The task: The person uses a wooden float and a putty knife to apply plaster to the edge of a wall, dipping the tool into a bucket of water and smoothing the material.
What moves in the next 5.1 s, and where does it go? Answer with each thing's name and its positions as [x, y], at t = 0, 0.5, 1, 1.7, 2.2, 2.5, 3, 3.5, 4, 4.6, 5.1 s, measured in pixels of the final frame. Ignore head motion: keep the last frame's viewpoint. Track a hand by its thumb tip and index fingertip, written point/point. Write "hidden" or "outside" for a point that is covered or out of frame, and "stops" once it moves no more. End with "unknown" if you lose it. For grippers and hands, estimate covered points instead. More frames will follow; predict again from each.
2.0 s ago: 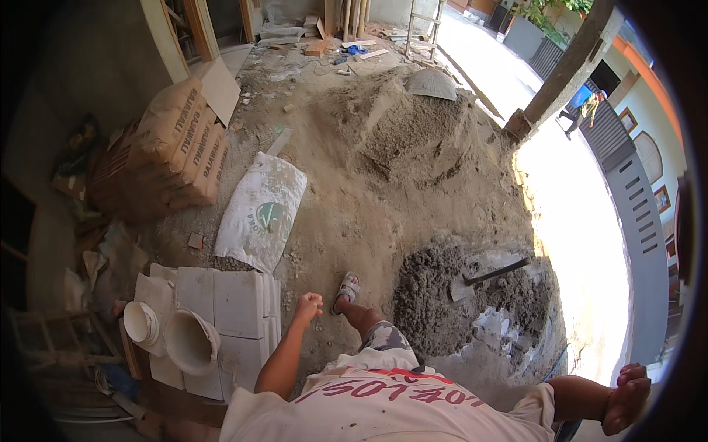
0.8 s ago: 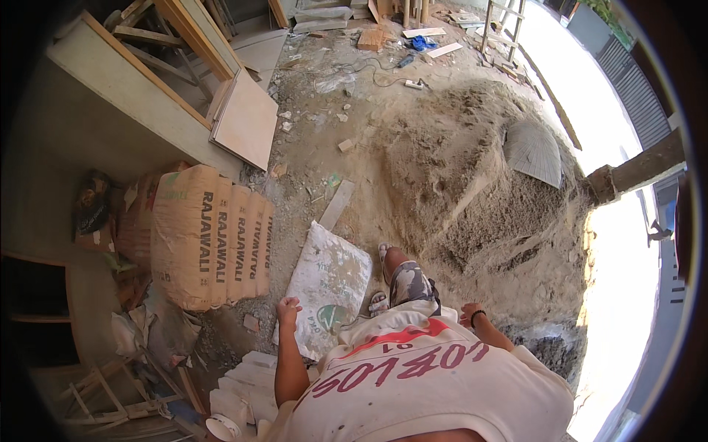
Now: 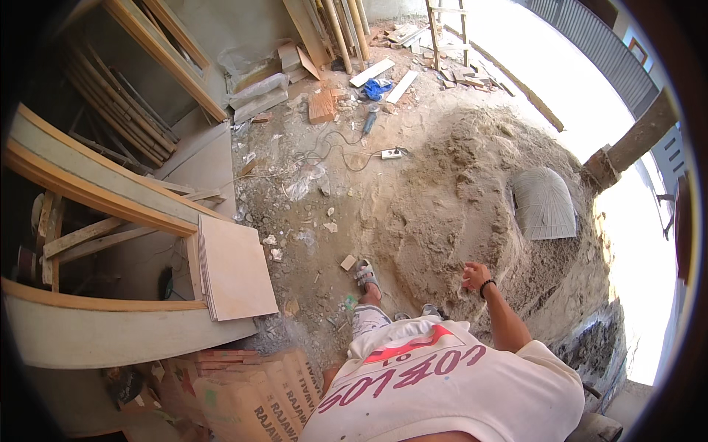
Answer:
white rectangular plastering float: hidden hidden hidden hidden hidden [399, 34] [399, 34] [399, 34] [399, 34] [399, 37] [389, 10]
left hand: [338, 364]/[339, 363] [274, 250]/[275, 253] [326, 162]/[326, 167] [359, 99]/[357, 105] [367, 33]/[368, 36] [372, 45]/[373, 48] [387, 44]/[388, 47] [372, 24]/[372, 27] [379, 8]/[379, 12] [395, 24]/[397, 29] [383, 11]/[383, 14]
right hand: [466, 269]/[465, 265] [457, 263]/[458, 262] [462, 191]/[463, 195] [475, 125]/[477, 130] [468, 78]/[469, 84] [468, 63]/[470, 67] [433, 11]/[432, 13] [402, 14]/[402, 17] [404, 26]/[405, 29] [403, 37]/[401, 37] [394, 10]/[390, 12]

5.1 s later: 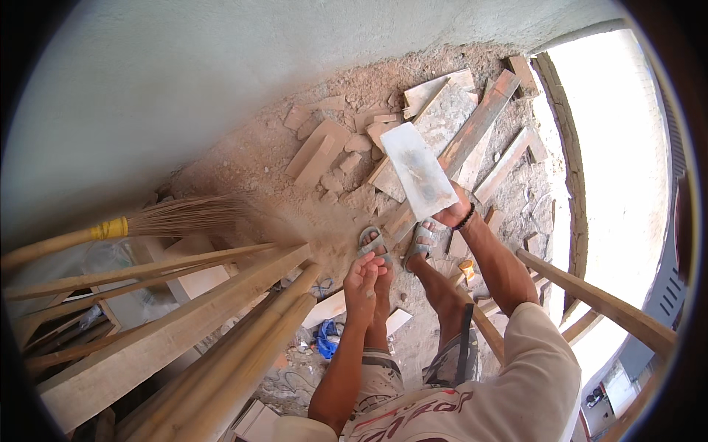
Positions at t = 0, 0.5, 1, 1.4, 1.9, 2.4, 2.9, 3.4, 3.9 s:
white rectangular plastering float: [418, 170] [401, 208] [392, 266] [402, 267] [398, 270] [401, 255] [395, 248] [392, 246] [383, 248]
left hand: [377, 264]/[375, 254] [384, 246]/[379, 221] [366, 274]/[368, 275] [384, 271]/[377, 273] [392, 270]/[390, 255] [401, 256]/[397, 251] [397, 250]/[394, 244] [394, 250]/[389, 242] [379, 244]/[376, 236]
right hand: [438, 178]/[417, 175] [441, 204]/[397, 194] [422, 232]/[419, 232] [414, 239]/[416, 246] [408, 239]/[404, 246] [397, 120]/[392, 113] [396, 113]/[394, 111] [395, 113]/[394, 107] [404, 116]/[394, 116]

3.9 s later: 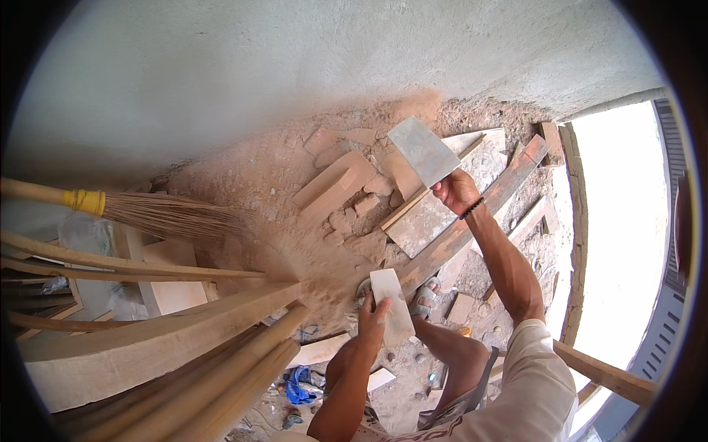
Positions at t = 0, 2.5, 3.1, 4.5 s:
grey rectangular plastering float: [424, 151] [554, 330] [582, 325] hidden
right hand: [444, 163]/[433, 161] [552, 347]/[545, 344] [582, 333]/[575, 321] unknown

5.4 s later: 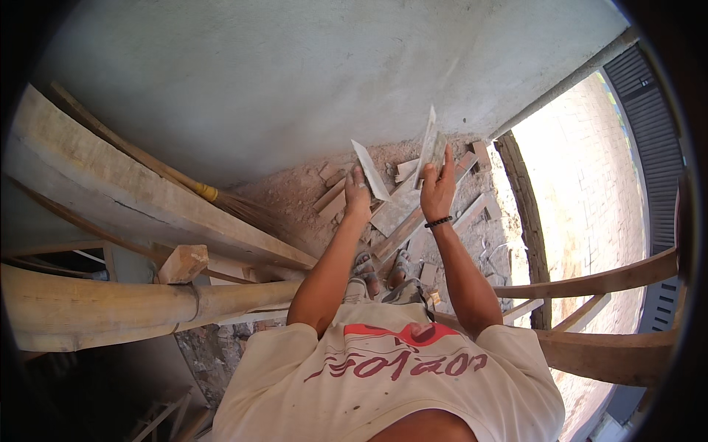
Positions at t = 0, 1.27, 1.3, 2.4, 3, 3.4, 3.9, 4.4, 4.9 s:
white rectangular plastering float: [370, 170] [357, 178] [377, 182] [315, 346] [312, 412] [320, 437] outside outside outside
grey rectangular plastering float: [429, 147] [397, 156] [386, 183] [391, 191] [375, 236] [321, 340] [317, 434] outside outside
left hand: [367, 167]/[373, 166] [340, 180]/[350, 181] [351, 181]/[356, 184] [309, 355]/[312, 339] [310, 427]/[299, 402] outside/[306, 427] outside outside outside
right hand: [415, 174]/[422, 153] [414, 181]/[429, 160] [401, 192]/[408, 172] [396, 189]/[388, 181] [382, 231]/[379, 228] [328, 335]/[323, 333] [324, 435]/[312, 432] outside outside

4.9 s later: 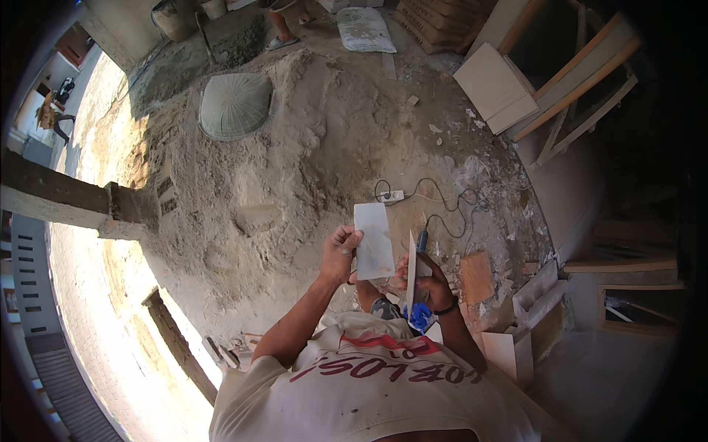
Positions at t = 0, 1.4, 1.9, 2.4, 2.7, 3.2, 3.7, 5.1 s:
white rectangular plastering float: [374, 241] [377, 27] [413, 8] outside outside outside outside outside
grey rectangular plastering float: [413, 274] [431, 35] [438, 12] outside outside outside outside hidden
left hand: [359, 232]/[359, 233] [365, 20]/[366, 17] [403, 3]/[403, 2] outside outside outside outside outside
right hand: [418, 282]/[408, 255] [440, 40]/[435, 37] [442, 19]/[439, 14] outside [444, 2]/[444, 2] outside outside outside

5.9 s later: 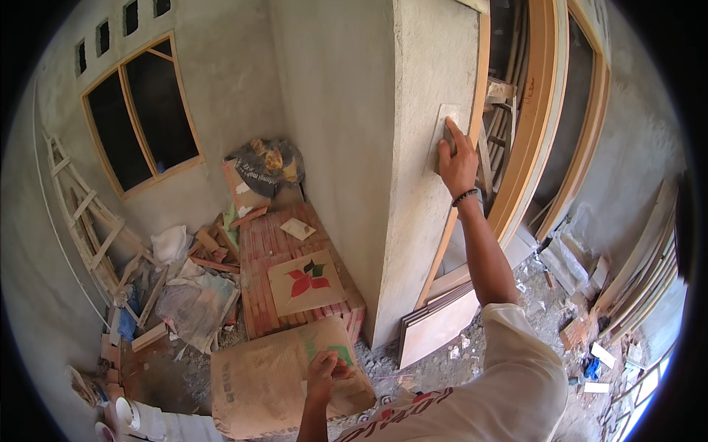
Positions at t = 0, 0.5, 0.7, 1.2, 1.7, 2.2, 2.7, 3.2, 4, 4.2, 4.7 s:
white rectangular plastering float: [445, 138] [431, 182] [438, 141] [430, 170] [446, 122] [451, 106] [457, 111] [451, 260] [415, 288] [410, 292] [481, 166]
left hand: [334, 354]/[338, 355] [350, 350]/[353, 352] [351, 350]/[354, 353] [346, 349]/[351, 351] [342, 354]/[347, 355] [342, 356]/[348, 356] [349, 353]/[353, 353] [370, 337]/[373, 336] [379, 279]/[380, 280] [379, 279]/[380, 280] [370, 282]/[365, 272]
right hand: [438, 148]/[443, 125] [435, 181]/[439, 159] [439, 154]/[444, 132] [432, 169]/[437, 148] [438, 116]/[444, 95] [441, 99]/[448, 83] [448, 104]/[457, 88] [462, 253]/[445, 242] [409, 275]/[391, 271] [394, 298]/[383, 282] [493, 167]/[492, 151]

